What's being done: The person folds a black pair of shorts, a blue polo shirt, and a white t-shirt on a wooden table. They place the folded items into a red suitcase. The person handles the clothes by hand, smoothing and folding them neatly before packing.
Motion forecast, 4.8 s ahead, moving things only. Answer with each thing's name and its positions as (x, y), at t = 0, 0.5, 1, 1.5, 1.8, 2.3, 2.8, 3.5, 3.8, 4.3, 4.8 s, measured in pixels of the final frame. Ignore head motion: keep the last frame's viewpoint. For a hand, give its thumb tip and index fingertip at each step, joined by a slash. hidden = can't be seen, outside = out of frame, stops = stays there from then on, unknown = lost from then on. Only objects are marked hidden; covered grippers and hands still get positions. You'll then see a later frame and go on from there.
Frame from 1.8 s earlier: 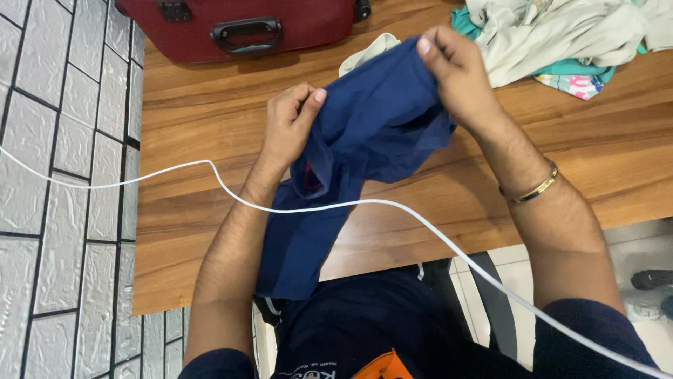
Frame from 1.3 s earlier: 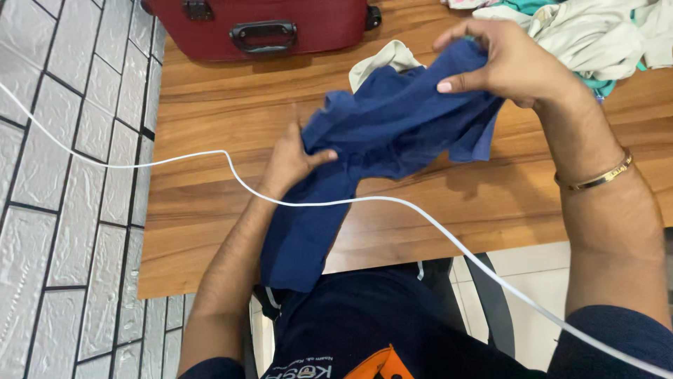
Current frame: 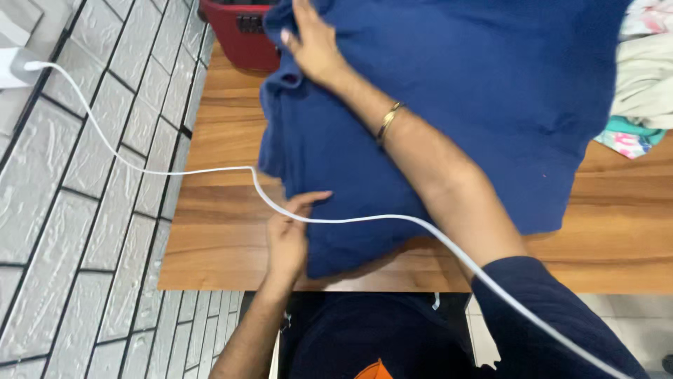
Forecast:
blue polo shirt: (452, 111) (381, 146) (357, 164) (352, 163) (358, 163) (370, 169) (384, 176) (401, 158) stops
off-white long-sleeved t-shirt: (644, 79) (644, 79) (631, 68) (632, 60) (633, 69) (602, 74) stops
left hand: (312, 199)/(326, 192) (296, 199)/(292, 187) (434, 175)/(417, 133) (432, 189)/(422, 147) (426, 200)/(419, 156) (455, 226)/(443, 181) (327, 138)/(340, 109) (319, 95)/(312, 70) (346, 115)/(334, 90) (321, 114)/(305, 88) (332, 189)/(326, 158)
right hand: (291, 35)/outside (326, 135)/(310, 126) (511, 125)/(519, 114) (453, 150)/(449, 121) (536, 98)/(555, 92) (412, 108)/(421, 82) (434, 133)/(437, 103) (467, 104)/(467, 88) (447, 99)/(459, 71) (458, 132)/(481, 105) (546, 207)/(595, 192)

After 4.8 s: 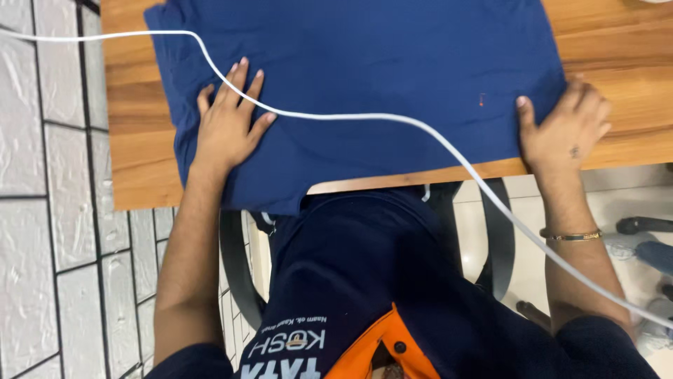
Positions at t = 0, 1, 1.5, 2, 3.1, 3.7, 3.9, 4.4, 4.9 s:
blue polo shirt: (363, 74) (342, 100) (337, 110) (325, 85) (348, 58) (340, 49) (336, 68) (339, 73) (339, 73)
left hand: (272, 118)/(257, 77) (208, 236)/(202, 223) (197, 274)/(204, 258) (115, 131)/(128, 130) outside outside (188, 89)/(172, 66) (238, 78)/(222, 44) (272, 93)/(254, 44)
right hand: (521, 109)/(576, 85) (559, 151)/(596, 137) (566, 168)/(589, 153) (608, 83)/(609, 80) outside outside (529, 27)/(531, 20) (382, 41)/(392, 3) (500, 30)/(537, 12)

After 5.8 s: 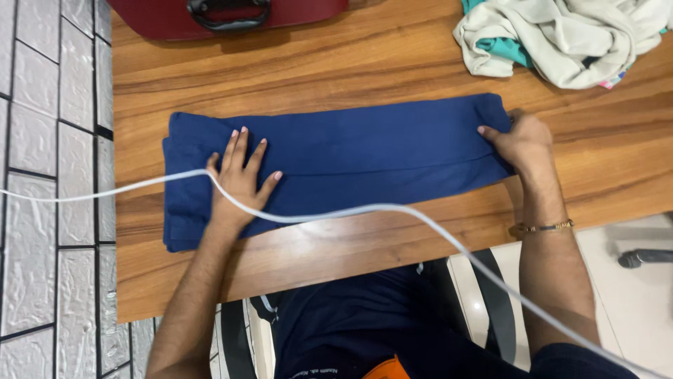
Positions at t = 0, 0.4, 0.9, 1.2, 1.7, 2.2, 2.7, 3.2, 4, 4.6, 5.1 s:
blue polo shirt: (342, 160) (284, 169) (274, 172) (272, 171) (347, 147) (296, 168) (300, 172) (305, 175) (304, 119) (302, 161) (309, 160)
left hand: (281, 172)/(264, 141) (275, 126)/(300, 144) (302, 149)/(278, 109) (314, 157)/(309, 148) (348, 117)/(370, 122) (242, 157)/(243, 153) (251, 154)/(241, 143) (268, 171)/(232, 155) (337, 157)/(346, 134) (219, 153)/(205, 174) (280, 165)/(249, 153)
right hand: (478, 128)/(508, 116) (289, 201)/(293, 147) (368, 151)/(399, 133) (361, 164)/(388, 143) (432, 98)/(435, 76) (258, 213)/(254, 186) (328, 158)/(342, 132) (336, 158)/(348, 138) (337, 129)/(303, 99) (349, 136)/(357, 118) (334, 147)/(353, 129)

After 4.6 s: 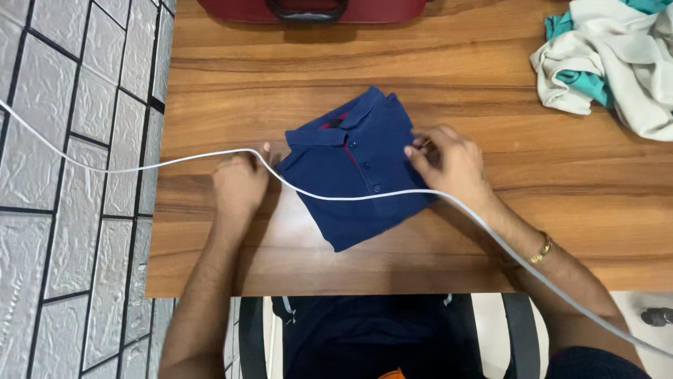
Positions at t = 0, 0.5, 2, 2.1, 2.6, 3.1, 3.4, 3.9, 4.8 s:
blue polo shirt: (355, 171) (357, 167) outside outside outside outside outside stops
off-white long-sleeved t-shirt: (620, 65) (620, 65) (620, 65) (620, 65) (620, 65) (620, 65) (620, 65) (611, 87) (415, 56)
left hand: (270, 147)/(251, 164) (328, 168)/(299, 151) outside outside outside outside (455, 66)/(462, 35) (470, 93)/(481, 57) outside
right hand: (407, 152)/(416, 135) (382, 157)/(403, 142) outside outside outside outside (552, 56)/(578, 35) (595, 72)/(605, 50) (490, 70)/(508, 51)

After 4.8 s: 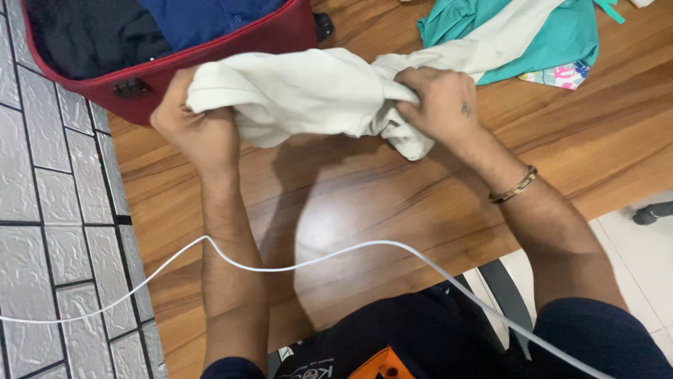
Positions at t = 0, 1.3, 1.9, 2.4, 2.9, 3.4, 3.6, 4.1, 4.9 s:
off-white long-sleeved t-shirt: (336, 95) (336, 132) (315, 144) (300, 121) (294, 179) (306, 168) (301, 128) (295, 168) (376, 174)
left hand: (211, 76)/(214, 69) (276, 163)/(229, 113) (218, 174)/(221, 154) (198, 183)/(205, 172) (215, 236)/(175, 233) (266, 192)/(262, 179) (172, 151)/(169, 165) (130, 166)/(139, 172) (179, 187)/(193, 159)
right hand: (395, 104)/(402, 83) (344, 129)/(334, 112) (351, 136)/(331, 107) unknown

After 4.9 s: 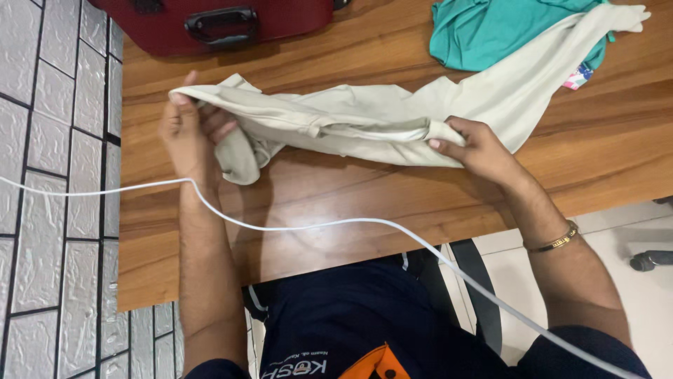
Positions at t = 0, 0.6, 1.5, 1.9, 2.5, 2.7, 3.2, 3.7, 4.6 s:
off-white long-sleeved t-shirt: (357, 124) (541, 59) (343, 148) (342, 152) (298, 140) (278, 143) (301, 111) (303, 72) (337, 175)
left hand: (173, 90)/(192, 74) outside (318, 181)/(299, 152) (342, 209)/(317, 164) (235, 174)/(232, 141) (284, 183)/(248, 149) (213, 164)/(227, 128) (137, 151)/(150, 118) (286, 108)/(281, 89)
right hand: (429, 143)/(432, 142) (657, 124)/outside (340, 218)/(331, 203) (426, 221)/(428, 182) (378, 151)/(376, 147) (341, 126)/(350, 93) (451, 61)/(448, 57) unknown

